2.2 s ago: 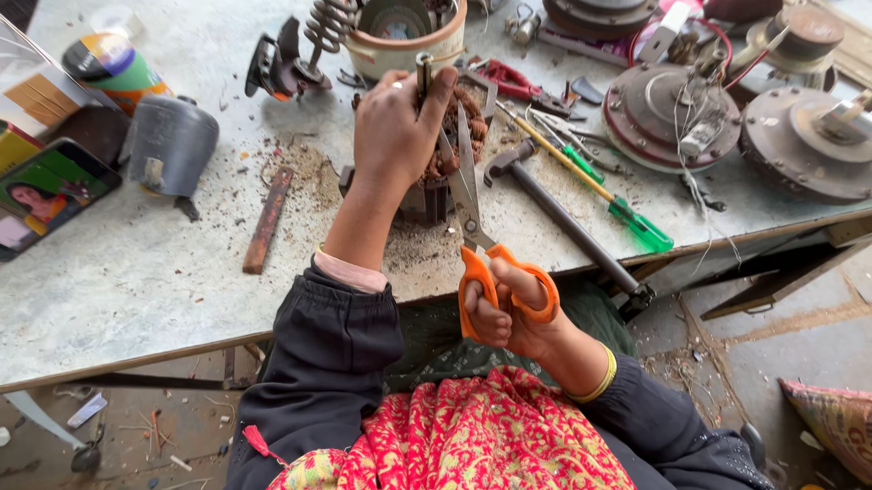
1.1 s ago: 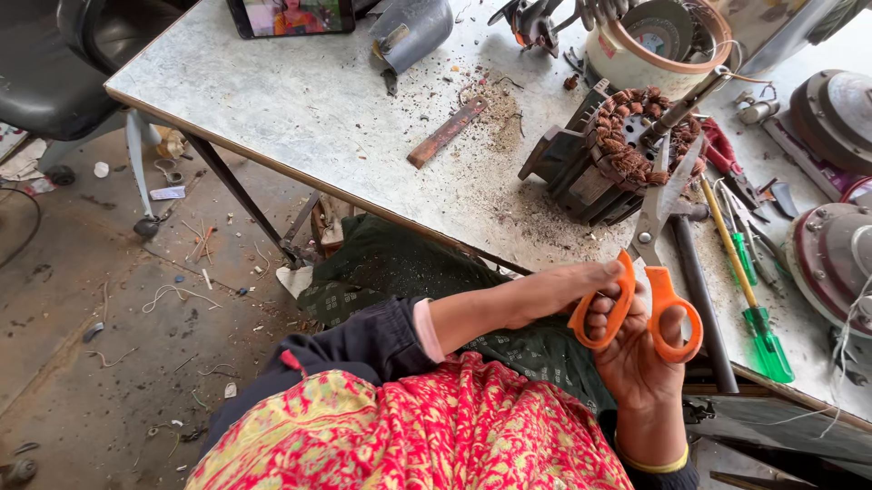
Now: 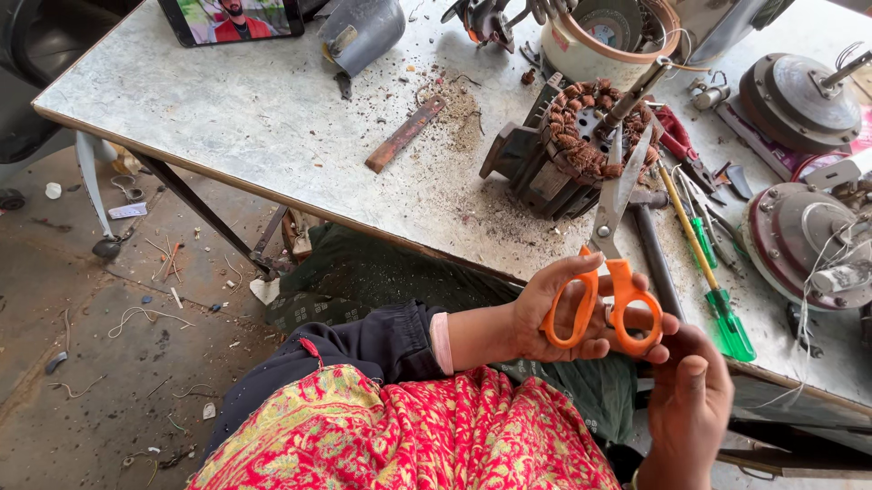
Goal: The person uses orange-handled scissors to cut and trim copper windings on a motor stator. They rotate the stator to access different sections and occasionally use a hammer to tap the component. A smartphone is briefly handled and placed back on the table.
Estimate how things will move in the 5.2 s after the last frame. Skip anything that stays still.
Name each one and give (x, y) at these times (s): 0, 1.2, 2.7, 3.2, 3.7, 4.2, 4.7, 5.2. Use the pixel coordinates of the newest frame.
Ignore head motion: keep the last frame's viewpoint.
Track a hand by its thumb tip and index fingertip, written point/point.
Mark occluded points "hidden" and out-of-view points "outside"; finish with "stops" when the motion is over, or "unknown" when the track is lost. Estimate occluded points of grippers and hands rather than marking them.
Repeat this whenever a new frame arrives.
orange-handled scissors: (604, 235) (605, 235) (633, 241) (633, 242) (642, 237) (664, 234) (663, 227) (669, 257)
motor stator with copper windings: (579, 147) (579, 147) (579, 147) (579, 147) (579, 147) (594, 145) (594, 136) (586, 141)
left hand: (594, 250)/(637, 285) (597, 253)/(644, 289) (621, 218)/(644, 277) (600, 244)/(619, 278) (631, 202)/(645, 71) (629, 199)/(629, 103) (626, 191)/(625, 99) (618, 190)/(612, 95)
right hand: (704, 360)/(664, 324) (653, 268)/(618, 258) (639, 294)/(637, 280) (726, 289)/(627, 278) (645, 317)/(634, 281) (653, 292)/(696, 251) (674, 298)/(691, 246) (685, 325)/(714, 275)

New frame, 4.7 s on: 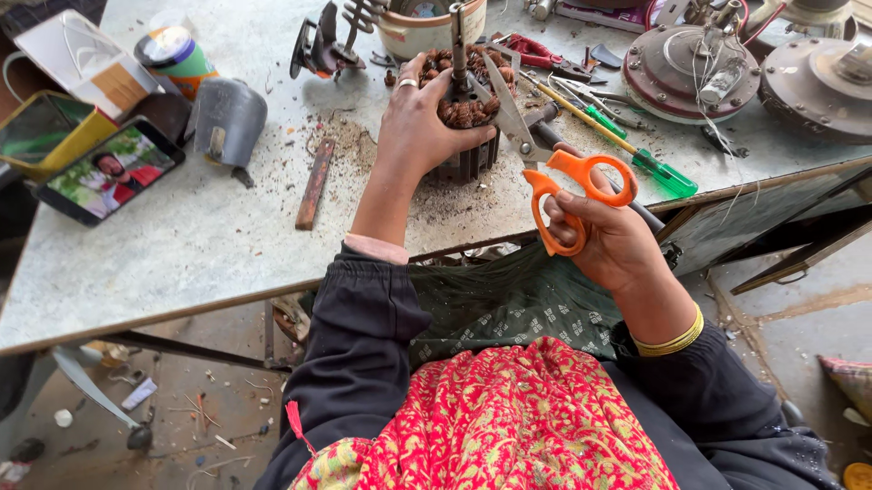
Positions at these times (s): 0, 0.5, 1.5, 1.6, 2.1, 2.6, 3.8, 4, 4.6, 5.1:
orange-handled scissors: (527, 151) (546, 170) (529, 184) (528, 186) (528, 193) (527, 192) (529, 193) (537, 185) (546, 161) (539, 179)
left hand: (493, 139)/(450, 70) (490, 141)/(442, 72) (490, 150)/(444, 76) (490, 150)/(442, 77) (492, 151)/(446, 82) (493, 148)/(458, 87) (490, 150)/(448, 85) (490, 147)/(445, 79) stops
right hand: (565, 199)/(559, 152) (585, 214)/(586, 164) (594, 209)/(535, 203) (586, 207)/(527, 208) (585, 215)/(539, 228) (544, 222)/(526, 208) (530, 242)/(532, 202) (533, 233)/(532, 186) (544, 198)/(535, 166) (547, 232)/(543, 183)

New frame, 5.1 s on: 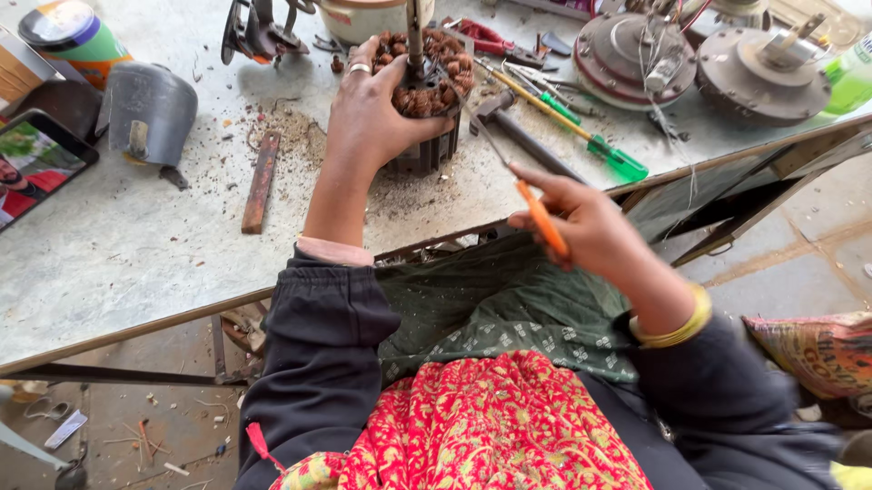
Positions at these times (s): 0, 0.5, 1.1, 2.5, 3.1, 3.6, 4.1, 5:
orange-handled scissors: (507, 165) (511, 169) (514, 153) (496, 174) (470, 183) (470, 186) (461, 187) (450, 191)
claw hammer: (542, 155) (542, 155) (542, 155) (542, 155) (569, 145) (530, 156) (522, 152) (518, 141)
left hand: (451, 131)/(403, 60) (453, 137)/(404, 65) (455, 140)/(414, 73) (508, 208)/(537, 190) (465, 205)/(494, 212) (463, 208)/(494, 216) (455, 211)/(482, 220) (440, 213)/(463, 221)
right hand: (519, 219)/(510, 168) (538, 208)/(517, 177) (574, 153)/(536, 189) (589, 200)/(582, 168) (583, 184)/(582, 175) (537, 214)/(533, 168) (530, 217)/(533, 167) (533, 209)/(536, 159)

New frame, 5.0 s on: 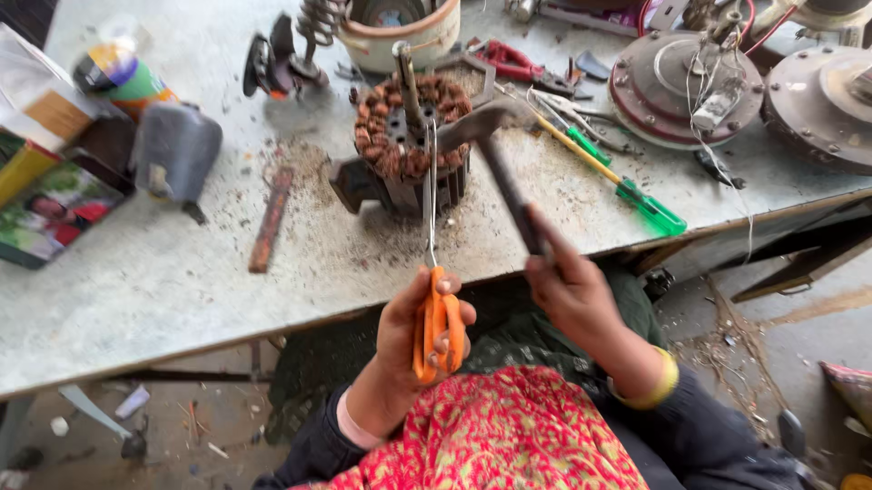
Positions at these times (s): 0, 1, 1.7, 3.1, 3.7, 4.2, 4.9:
orange-handled scissors: (432, 253) (413, 261) (410, 259) (427, 268) (387, 251) (422, 264) (454, 250)
claw hammer: (512, 197) (618, 146) (585, 183) (588, 219) stops
left hand: (422, 273)/(441, 290) (396, 273)/(402, 295) (392, 260)/(400, 311) (403, 344)/(400, 252) (294, 309)/(331, 262) (419, 349)/(399, 294) (496, 379)/(451, 283)
right hand: (531, 266)/(538, 211) (590, 249)/(619, 181) (597, 232)/(606, 183) (470, 362)/(450, 317) (474, 363)/(457, 328) (477, 354)/(460, 325) (470, 331)/(476, 295)

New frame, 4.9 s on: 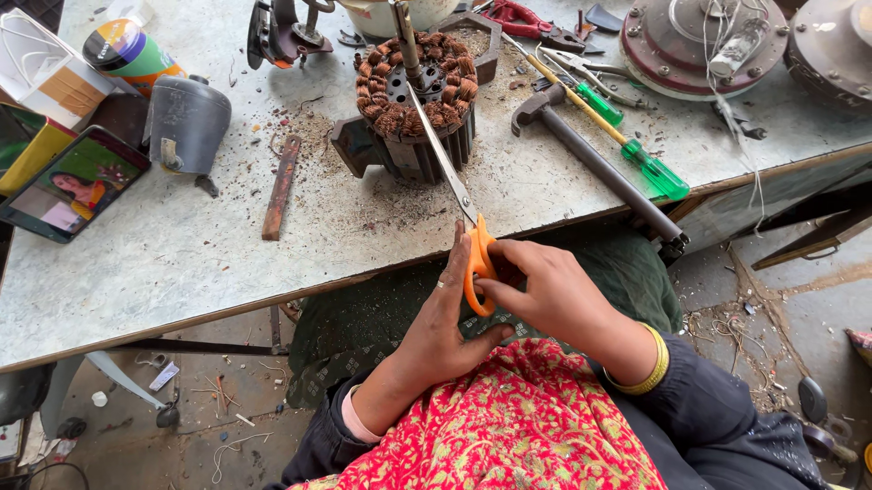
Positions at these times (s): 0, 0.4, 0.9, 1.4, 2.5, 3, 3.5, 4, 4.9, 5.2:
orange-handled scissors: (467, 206) (481, 204) (490, 199) (487, 210) (474, 207) (529, 214) (593, 205) (563, 203) (512, 226) (529, 221)
motor stator with copper windings: (416, 108) (416, 108) (416, 108) (416, 108) (431, 106) (439, 109) (433, 109) (427, 113) (429, 109) (434, 107)
left hand: (510, 332)/(464, 236) (504, 328)/(478, 240) (467, 284)/(437, 215) (441, 217)/(383, 155) (448, 147)/(408, 102) (452, 153)/(408, 106) (407, 127)/(402, 113) (397, 126)/(396, 116) stops
right hand: (484, 287)/(490, 252) (496, 273)/(508, 260) (491, 277)/(530, 262) (493, 290)/(524, 264) (534, 254)/(482, 285) (544, 273)/(523, 265) (602, 273)/(631, 266) (591, 270)/(617, 245) (557, 272)/(523, 281) (587, 255)/(548, 288)

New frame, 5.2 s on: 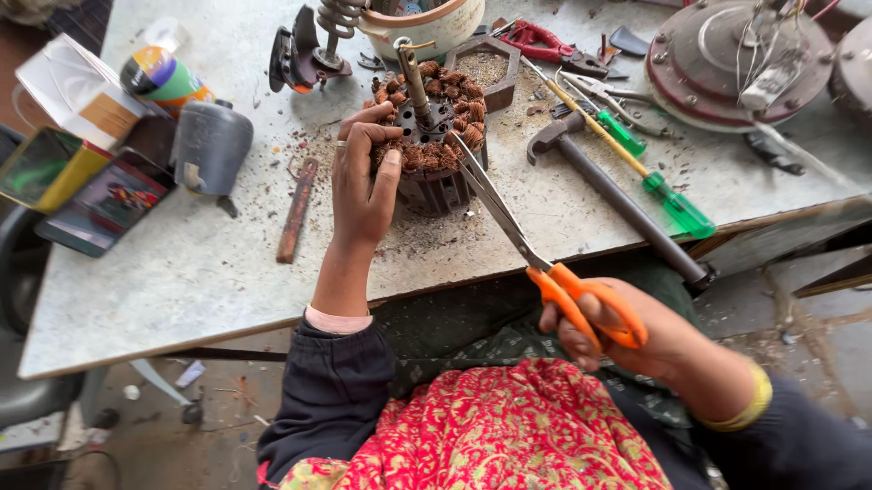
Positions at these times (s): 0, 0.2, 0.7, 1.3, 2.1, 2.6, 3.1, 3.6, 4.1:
orange-handled scissors: (531, 255) (537, 252) (534, 252) (569, 270) (577, 237) (556, 232) (533, 243) (550, 224) (510, 250)
left hand: (391, 153)/(396, 141) (391, 119)/(382, 84) (409, 86)/(433, 117) (430, 91)/(437, 107) (424, 93)/(433, 110) (423, 93)/(433, 113) (424, 90)/(434, 112) (424, 87)/(438, 105) (421, 89)/(434, 113)
right hand: (590, 296)/(551, 324) (579, 293)/(562, 322) (547, 323)/(582, 293) (592, 342)/(623, 308) (613, 312)/(663, 267) (584, 306)/(627, 267) (561, 317)/(558, 301) (590, 259)/(589, 285) (565, 303)/(519, 307)

